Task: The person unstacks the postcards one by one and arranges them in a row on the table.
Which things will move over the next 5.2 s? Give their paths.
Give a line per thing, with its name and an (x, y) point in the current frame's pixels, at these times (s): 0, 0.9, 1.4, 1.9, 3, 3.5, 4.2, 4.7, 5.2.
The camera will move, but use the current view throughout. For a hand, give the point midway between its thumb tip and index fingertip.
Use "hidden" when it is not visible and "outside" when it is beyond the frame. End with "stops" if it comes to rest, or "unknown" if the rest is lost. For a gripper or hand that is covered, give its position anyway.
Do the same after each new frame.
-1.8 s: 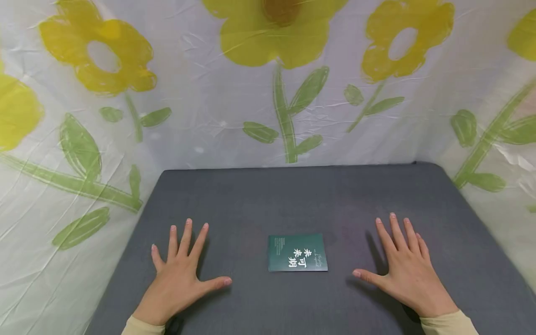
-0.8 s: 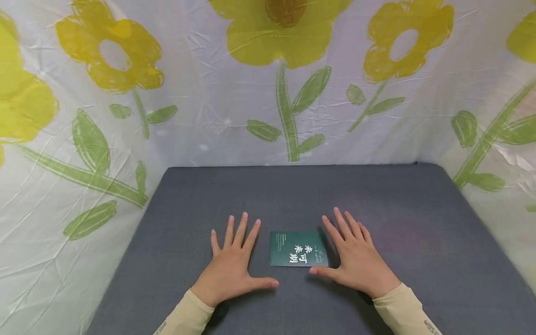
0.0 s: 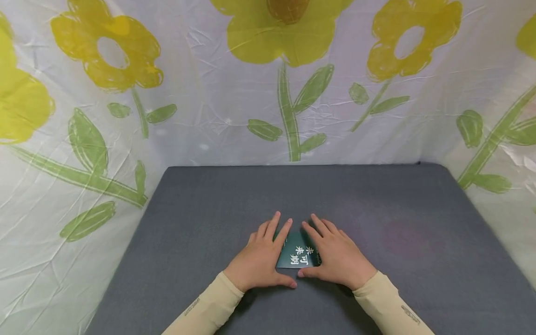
green postcard with four large white characters: (299, 249) (298, 251) (298, 252) (298, 252) (282, 247) (243, 229) (212, 216) stops
left hand: (289, 249) (290, 248) (291, 247) (290, 250) (273, 241) (234, 224) (204, 212) stops
right hand: (295, 246) (301, 249) (301, 251) (300, 252) (286, 247) (247, 231) (218, 220) stops

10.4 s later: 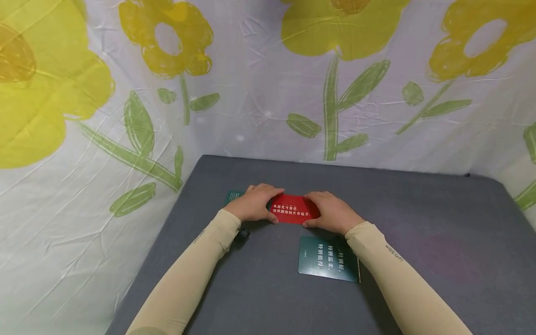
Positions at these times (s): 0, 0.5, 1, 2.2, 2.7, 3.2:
green postcard with three lines of white text: (329, 259) (329, 259) (333, 259) (332, 260) (332, 260) (347, 241)
left hand: (277, 205) (291, 213) (313, 250) (307, 252) (308, 251) (322, 232)
right hand: (299, 211) (306, 214) (335, 254) (334, 260) (336, 258) (350, 241)

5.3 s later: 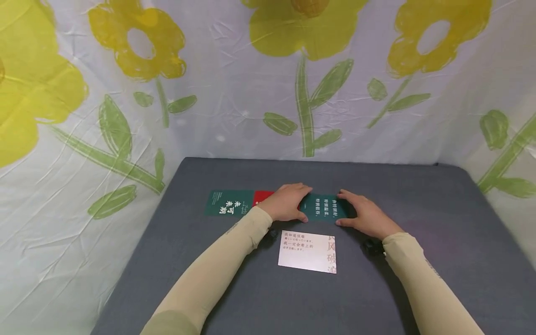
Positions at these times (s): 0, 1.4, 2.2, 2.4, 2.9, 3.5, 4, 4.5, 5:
green postcard with three lines of white text: (324, 207) (335, 200) stops
pale pink postcard: (307, 252) (308, 251) (311, 249) (314, 246) (326, 242) (349, 232) (368, 218) (378, 213) (376, 212)
left hand: (306, 204) (291, 248) (294, 246) (298, 244) (308, 238) (332, 229) (352, 215) (362, 209) (360, 209)
right hand: (331, 207) (318, 253) (321, 250) (325, 248) (337, 244) (360, 235) (378, 219) (386, 214) (385, 213)

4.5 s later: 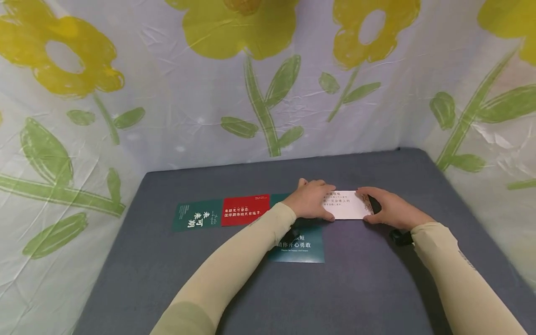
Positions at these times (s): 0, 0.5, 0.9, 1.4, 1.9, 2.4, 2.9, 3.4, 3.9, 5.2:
left hand: (331, 203) (329, 203) (328, 202) (321, 199) (283, 237) (276, 246) stops
right hand: (354, 205) (354, 203) (352, 204) (343, 201) (304, 244) (304, 246) stops

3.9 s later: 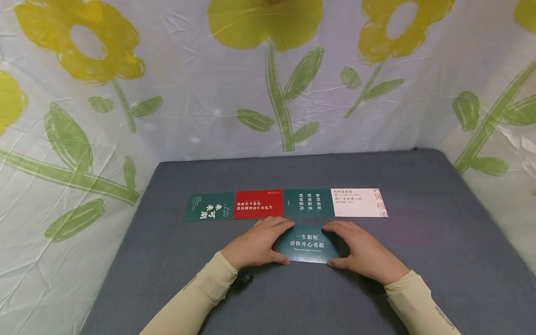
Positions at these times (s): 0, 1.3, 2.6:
green postcard with two centered lines of white text: (307, 243) (307, 243) (355, 224)
left hand: (287, 242) (289, 242) (339, 222)
right hand: (320, 244) (320, 245) (368, 224)

